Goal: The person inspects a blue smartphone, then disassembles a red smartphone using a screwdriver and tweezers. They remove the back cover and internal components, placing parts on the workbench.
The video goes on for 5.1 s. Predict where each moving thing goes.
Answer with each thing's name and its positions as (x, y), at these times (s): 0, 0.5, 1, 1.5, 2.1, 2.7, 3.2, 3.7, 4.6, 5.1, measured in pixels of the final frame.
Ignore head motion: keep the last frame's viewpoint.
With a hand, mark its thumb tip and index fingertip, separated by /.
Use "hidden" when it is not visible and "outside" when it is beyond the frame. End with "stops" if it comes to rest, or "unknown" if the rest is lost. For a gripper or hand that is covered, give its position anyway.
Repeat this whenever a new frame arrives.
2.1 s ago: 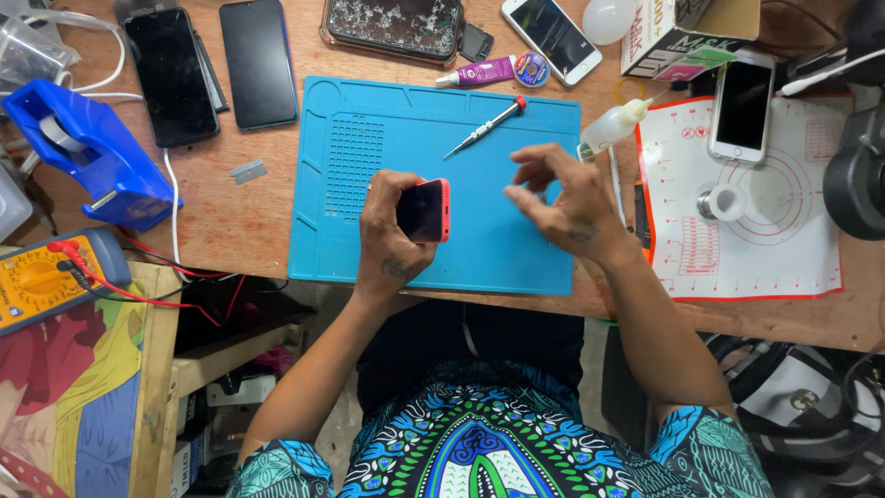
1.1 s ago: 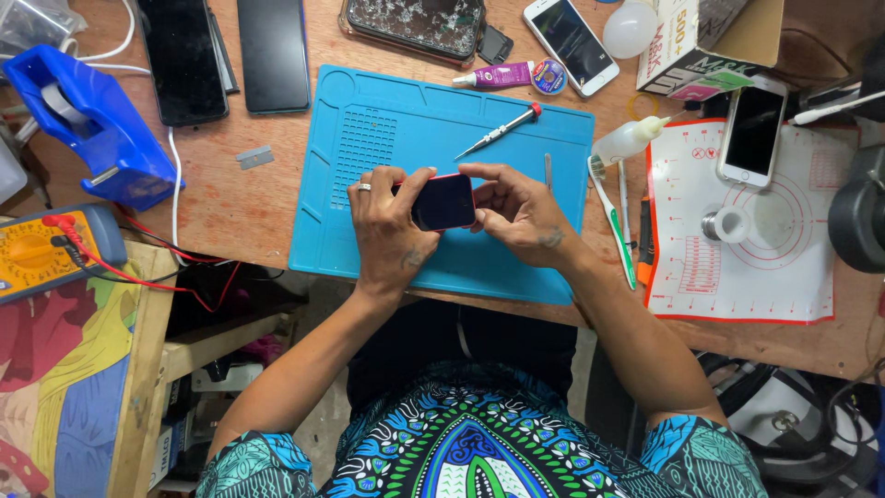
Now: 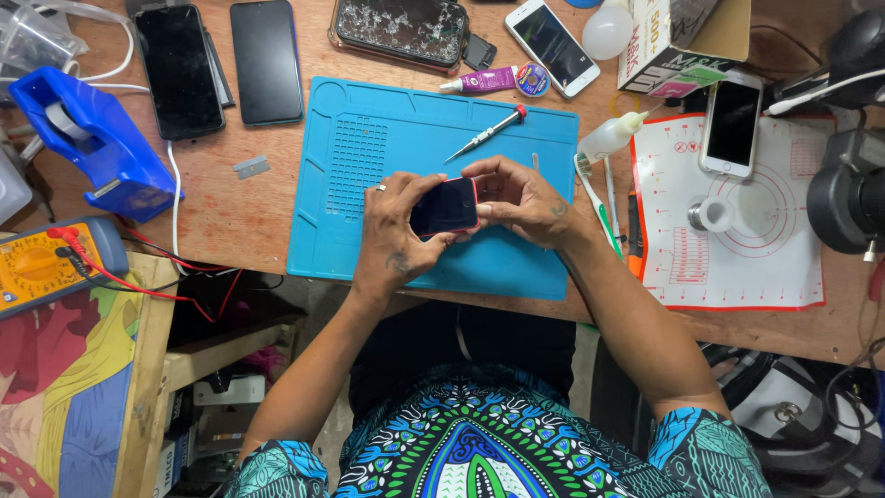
left hand: (464, 241)/(445, 182) (468, 248)/(448, 187) (468, 252)/(452, 190) (467, 254)/(452, 194) (472, 253)/(453, 192) (474, 247)/(454, 192) (473, 244)/(454, 183) (479, 230)/(444, 173) (419, 232)/(392, 169) (428, 236)/(403, 164)
right hand: (482, 210)/(465, 176) (481, 217)/(471, 185) (485, 197)/(476, 185) (483, 195)/(478, 187) (483, 200)/(474, 191) (480, 195)/(471, 188) (479, 192)/(468, 182) (481, 193)/(471, 174) (476, 229)/(475, 164) (478, 233)/(473, 171)

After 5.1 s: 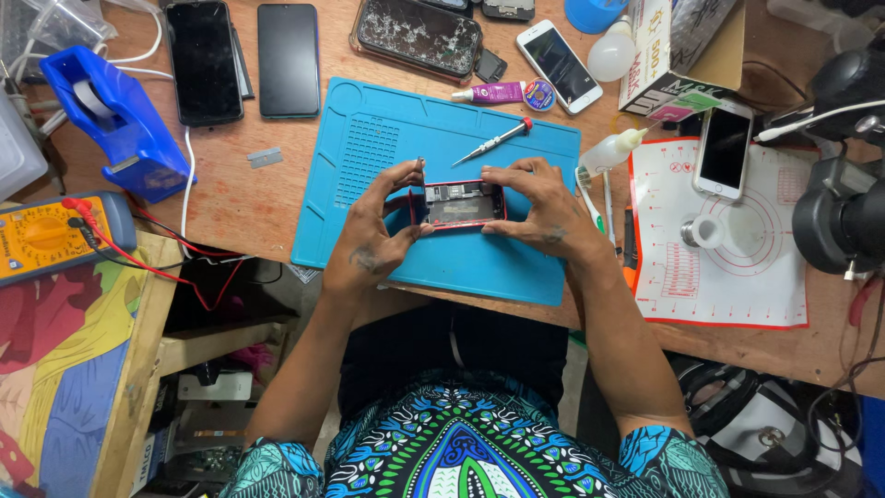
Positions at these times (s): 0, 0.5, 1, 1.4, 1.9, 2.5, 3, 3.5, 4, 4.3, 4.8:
red-capped precision screwdriver: (492, 141) (492, 141) (483, 143) (496, 158) (503, 148) (511, 138) (471, 178) (453, 185) (445, 193) stops
right hand: (487, 236)/(486, 176) (489, 231)/(492, 176) (484, 149)/(494, 126) (490, 145)/(512, 142) (496, 147)/(513, 125) (511, 139)/(516, 126) (467, 184)/(488, 136) (451, 194)/(459, 153) (440, 207)/(442, 164) (446, 200)/(436, 164) (451, 200)/(447, 165)

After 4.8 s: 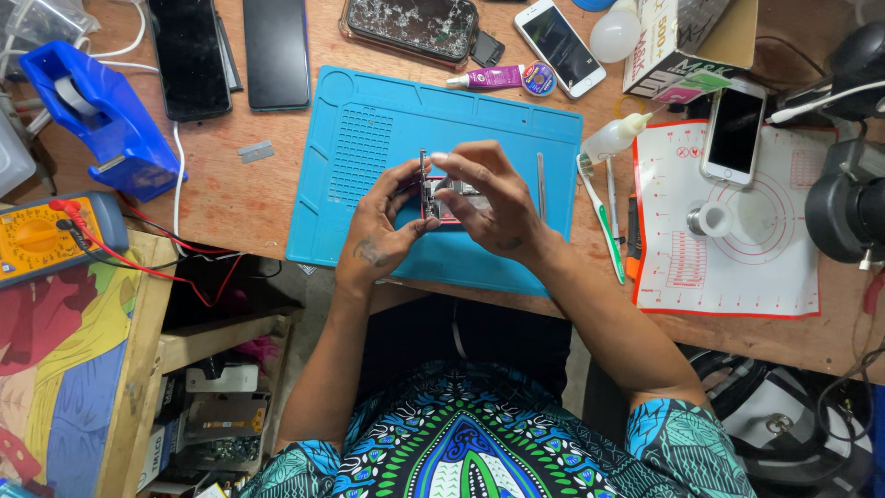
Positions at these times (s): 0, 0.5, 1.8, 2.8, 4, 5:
red smartphone: (449, 202) (453, 203) (468, 201) (465, 199) (469, 200) (460, 202)
red-capped precision screwdriver: (441, 183) (445, 180) (500, 111) (476, 125) (500, 156) (454, 168)
right hand: (448, 190)/(442, 154) (450, 186)/(445, 150) (500, 111)/(520, 110) (474, 134)/(458, 106) (485, 163)/(492, 154) (459, 175)/(450, 163)

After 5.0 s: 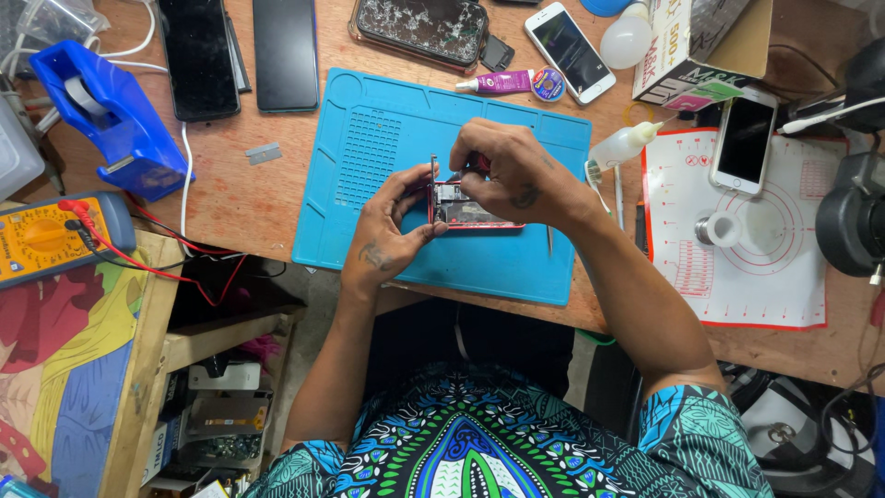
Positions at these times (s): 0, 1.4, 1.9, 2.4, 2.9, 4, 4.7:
red-capped precision screwdriver: (465, 172) (457, 168) (482, 161) (516, 108) (499, 134) (523, 131) (477, 190)
right hand: (470, 179)/(461, 167) (450, 168)/(456, 132) (489, 165)/(488, 154) (525, 114)/(525, 105) (502, 144)/(489, 124) (514, 131)/(504, 119) (479, 199)/(470, 190)

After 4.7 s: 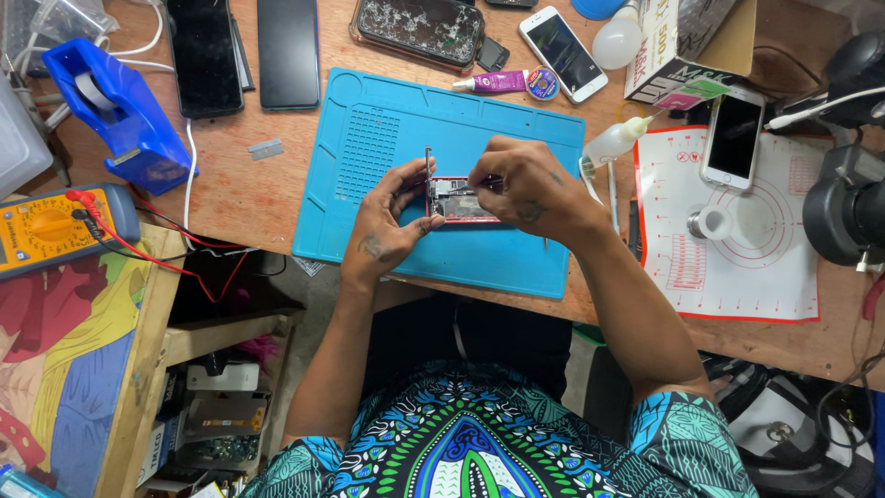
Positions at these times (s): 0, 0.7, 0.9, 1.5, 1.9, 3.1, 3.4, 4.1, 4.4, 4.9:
red-capped precision screwdriver: (478, 184) (474, 189) (473, 190) hidden hidden (513, 124) (507, 135) (474, 173) (459, 180) (468, 171)
small silver metal plate: hidden hidden hidden hidden hidden (444, 187) (444, 187) (444, 187) (458, 172) (480, 147)
right hand: (480, 192)/(472, 184) (479, 193)/(472, 186) (479, 195)/(473, 187) (449, 184)/(459, 155) (453, 185)/(455, 149) (513, 130)/(515, 116) (512, 143)/(492, 121) (465, 203)/(469, 174) (450, 204)/(443, 179) (472, 177)/(463, 168)

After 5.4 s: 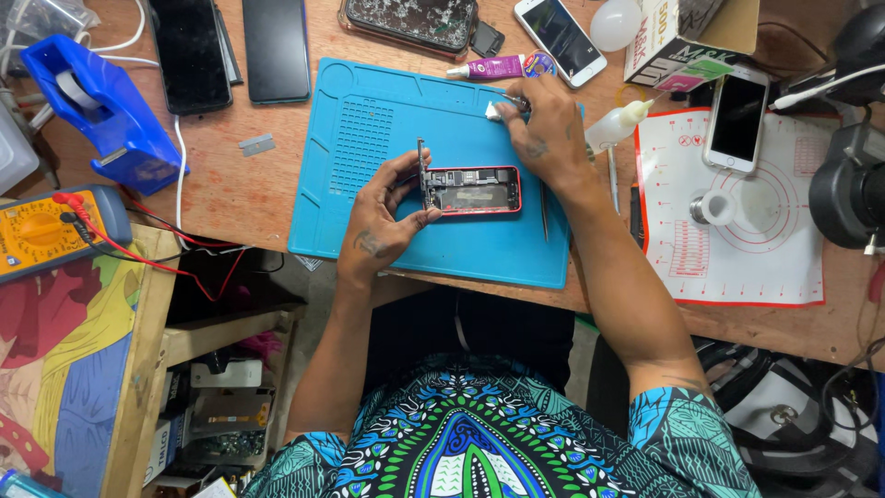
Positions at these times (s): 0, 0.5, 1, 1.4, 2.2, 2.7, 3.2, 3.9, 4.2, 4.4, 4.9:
red smartphone: (470, 191) (449, 193) (444, 194) (443, 194) (442, 195) (452, 197) (449, 198) (454, 197) (461, 195) (454, 195) (451, 196)
red-capped precision screwdriver: (516, 100) (458, 164) (451, 167) (448, 162) (452, 164) (468, 164) (458, 173) (458, 151) (477, 159) (470, 169) (465, 171)
right hand: (501, 103)/(510, 97) (445, 168)/(451, 171) (444, 172)/(443, 174) (442, 168)/(447, 177) (443, 170)/(449, 179) (453, 170)/(459, 180) (445, 177)/(448, 182) (445, 158)/(453, 170) (464, 169)/(464, 175) (459, 178)/(452, 178) (453, 184)/(448, 185)

